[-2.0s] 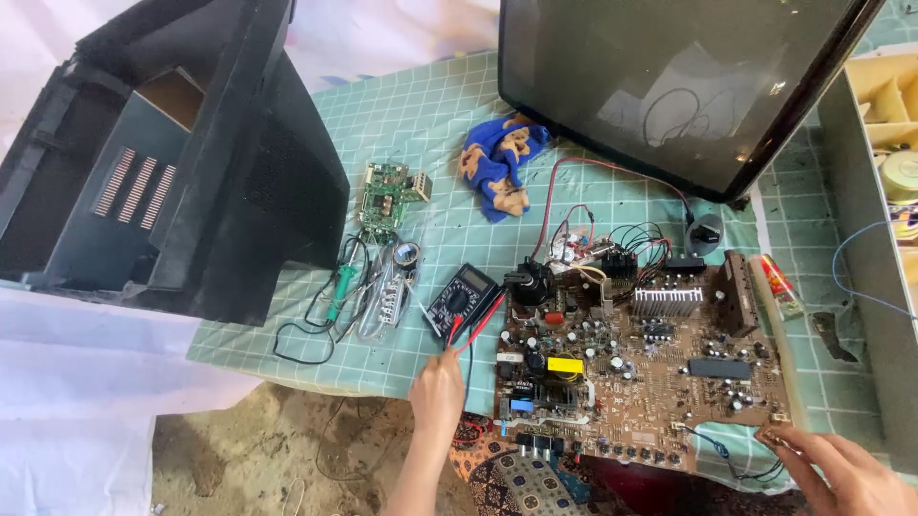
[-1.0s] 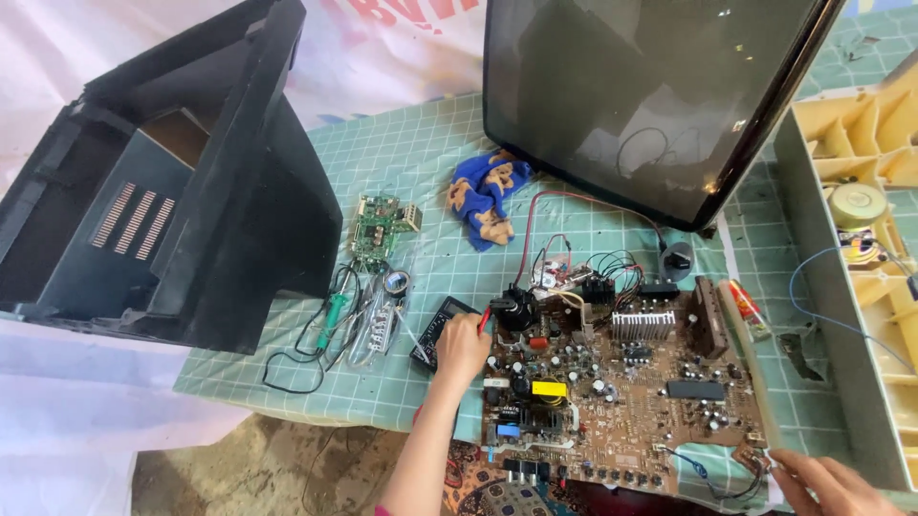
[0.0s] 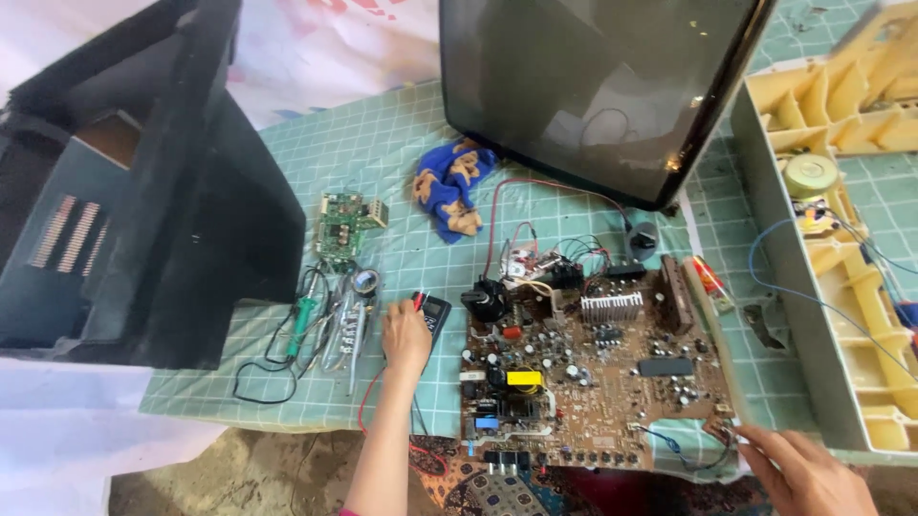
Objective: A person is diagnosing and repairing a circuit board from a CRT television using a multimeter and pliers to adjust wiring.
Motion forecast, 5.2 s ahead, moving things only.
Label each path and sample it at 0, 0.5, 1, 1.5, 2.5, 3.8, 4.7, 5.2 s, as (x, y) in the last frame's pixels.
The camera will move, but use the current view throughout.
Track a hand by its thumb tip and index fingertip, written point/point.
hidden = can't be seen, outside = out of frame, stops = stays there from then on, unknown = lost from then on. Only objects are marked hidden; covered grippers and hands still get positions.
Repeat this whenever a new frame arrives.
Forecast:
red wire with black suction cap: (529, 181) (529, 181) (529, 181) (546, 177) (567, 77) stops
small wired circuit board with white socket: (521, 264) (521, 264) (521, 264) (521, 264) (526, 272) (526, 304) (561, 364) (542, 357)
left hand: (420, 315)/(411, 312) (437, 306)/(416, 293) (469, 290)/(458, 271) (502, 232)/(502, 228) (510, 279)/(526, 268) (562, 428)/(569, 420) (553, 366)/(532, 368) unknown
right hand: (752, 459)/(746, 433) (739, 461)/(735, 434) (751, 468)/(745, 440) (721, 471)/(715, 453) (723, 477)/(716, 458) (548, 281)/(542, 275) (576, 393)/(575, 391) unknown

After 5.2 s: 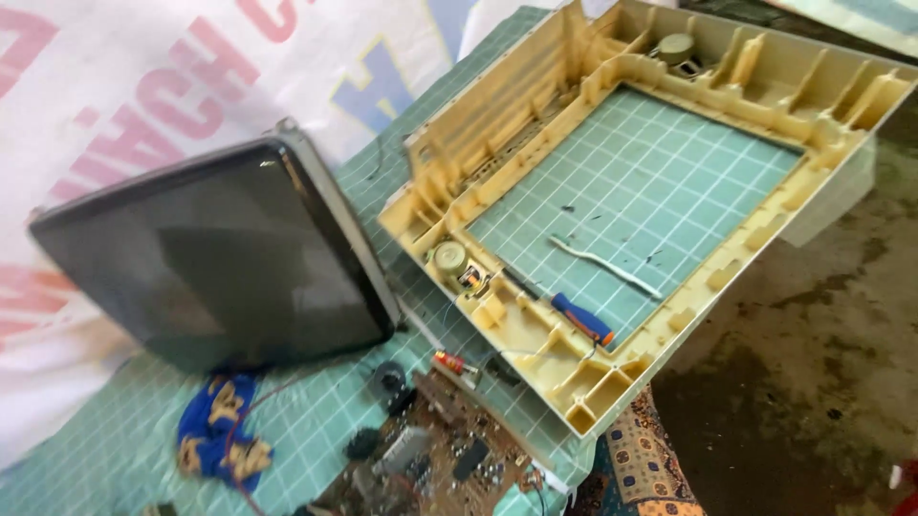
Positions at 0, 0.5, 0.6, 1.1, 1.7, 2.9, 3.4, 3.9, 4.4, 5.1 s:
small wired circuit board with white socket: outside outside outside outside outside (414, 498) (436, 511) outside outside outside

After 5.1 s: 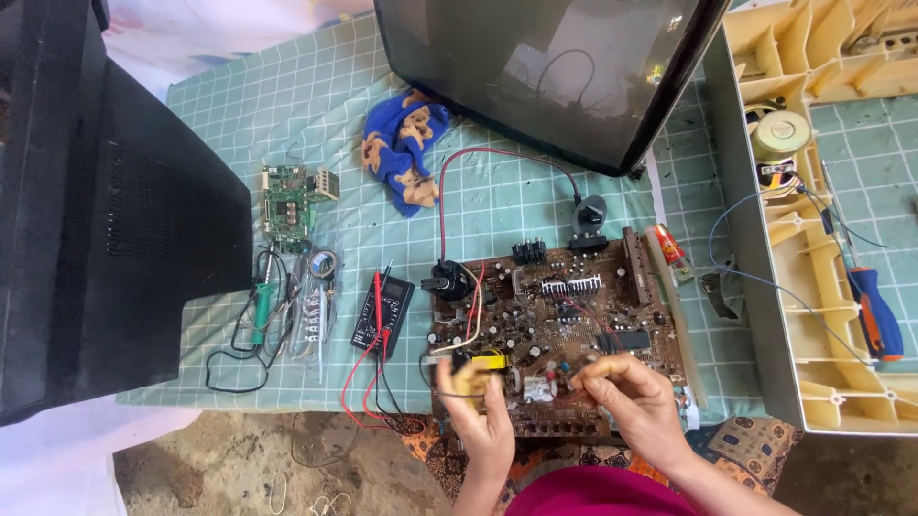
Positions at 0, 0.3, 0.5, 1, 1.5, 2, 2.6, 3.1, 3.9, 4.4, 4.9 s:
small wired circuit board with white socket: (549, 386) (558, 382) (532, 382) (564, 426) (550, 438) (545, 440) (548, 446) (552, 445) (552, 438) (531, 396) (509, 392)
left hand: (494, 380)/(443, 356) (513, 375)/(478, 385) (475, 374)/(463, 411) (543, 403)/(555, 393) (538, 403)/(539, 392) (536, 401)/(536, 391) (539, 398)/(543, 388) (543, 395)/(552, 396) (550, 407)/(553, 402) (552, 408)/(548, 395) (554, 400)/(549, 393)
right hand: (593, 386)/(586, 376) (592, 390)/(586, 381) (578, 392)/(572, 387) (561, 392)/(554, 381) (555, 385)/(547, 350) (547, 390)/(536, 381) (548, 389)/(542, 386) (553, 376)/(554, 369) (572, 401)/(566, 386) (570, 400)/(566, 396) (569, 396)/(566, 397)

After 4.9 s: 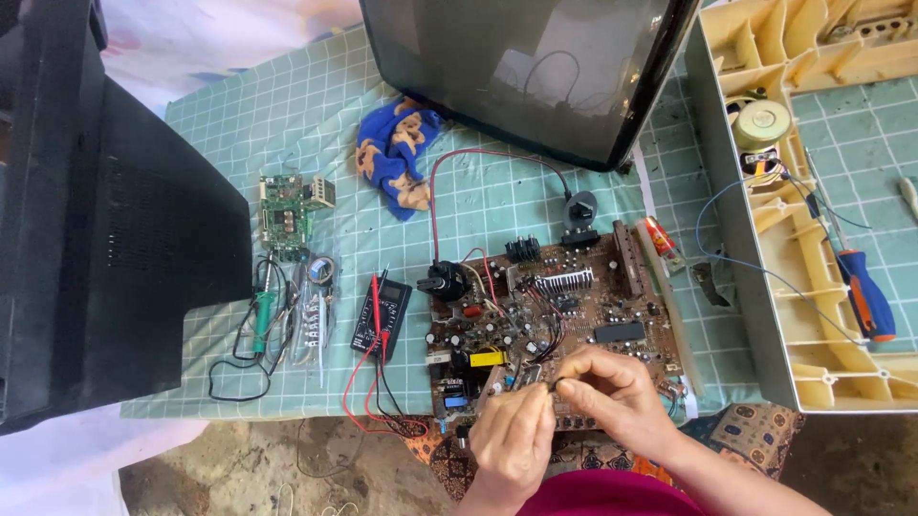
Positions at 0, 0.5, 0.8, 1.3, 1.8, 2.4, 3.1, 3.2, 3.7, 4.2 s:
right hand: (561, 389)/(558, 391) (565, 385)/(554, 380) (559, 388)/(555, 387) (566, 385)/(561, 384) (565, 385)/(558, 380) (563, 382)/(557, 383) stops

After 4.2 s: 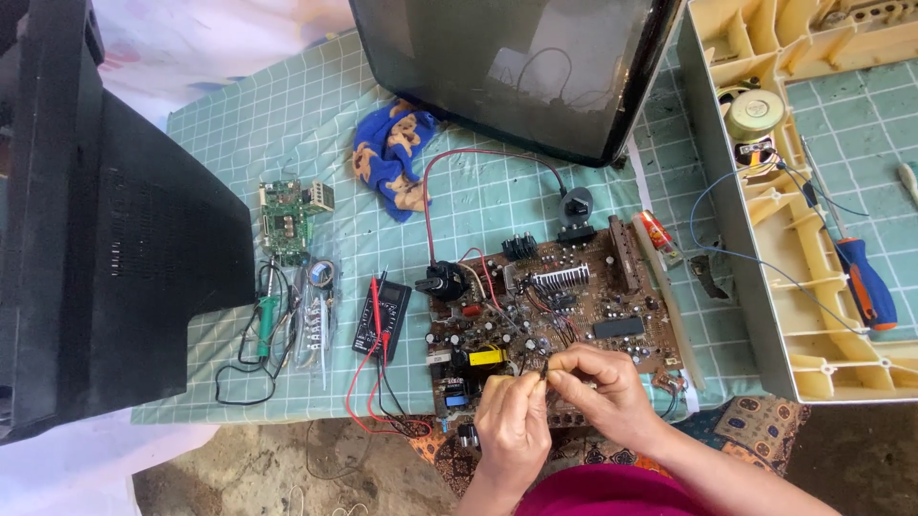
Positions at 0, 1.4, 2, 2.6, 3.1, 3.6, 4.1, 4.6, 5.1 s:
small wired circuit board with white socket: hidden (549, 423) (550, 425) (546, 420) (525, 410) (524, 409) (523, 407) (549, 424) (523, 407)
left hand: (543, 381)/(539, 373) (545, 385)/(549, 383) (545, 388)/(551, 394) (543, 388)/(549, 385) (544, 385)/(542, 376) stops

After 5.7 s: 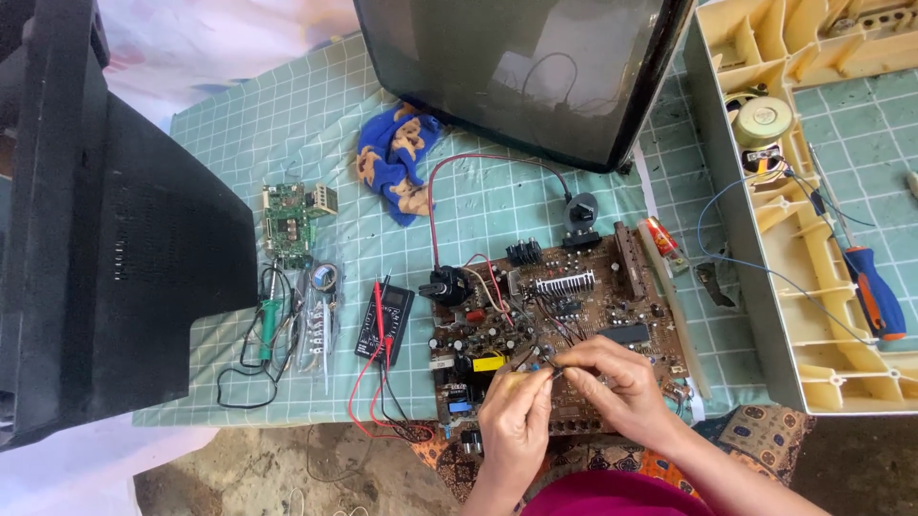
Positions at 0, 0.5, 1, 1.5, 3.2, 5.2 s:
small wired circuit board with white socket: (524, 364) (520, 378) (523, 382) (534, 385) (569, 360) (589, 360)
left hand: (549, 383)/(551, 369) (558, 388)/(557, 376) (565, 406)/(566, 395) (567, 419)/(567, 416) (521, 404)/(504, 389) (320, 351)/(304, 345)
right hand: (568, 378)/(557, 362) (578, 382)/(576, 372) (581, 402)/(581, 386) (581, 401)/(582, 390) (628, 373)/(619, 361) unknown

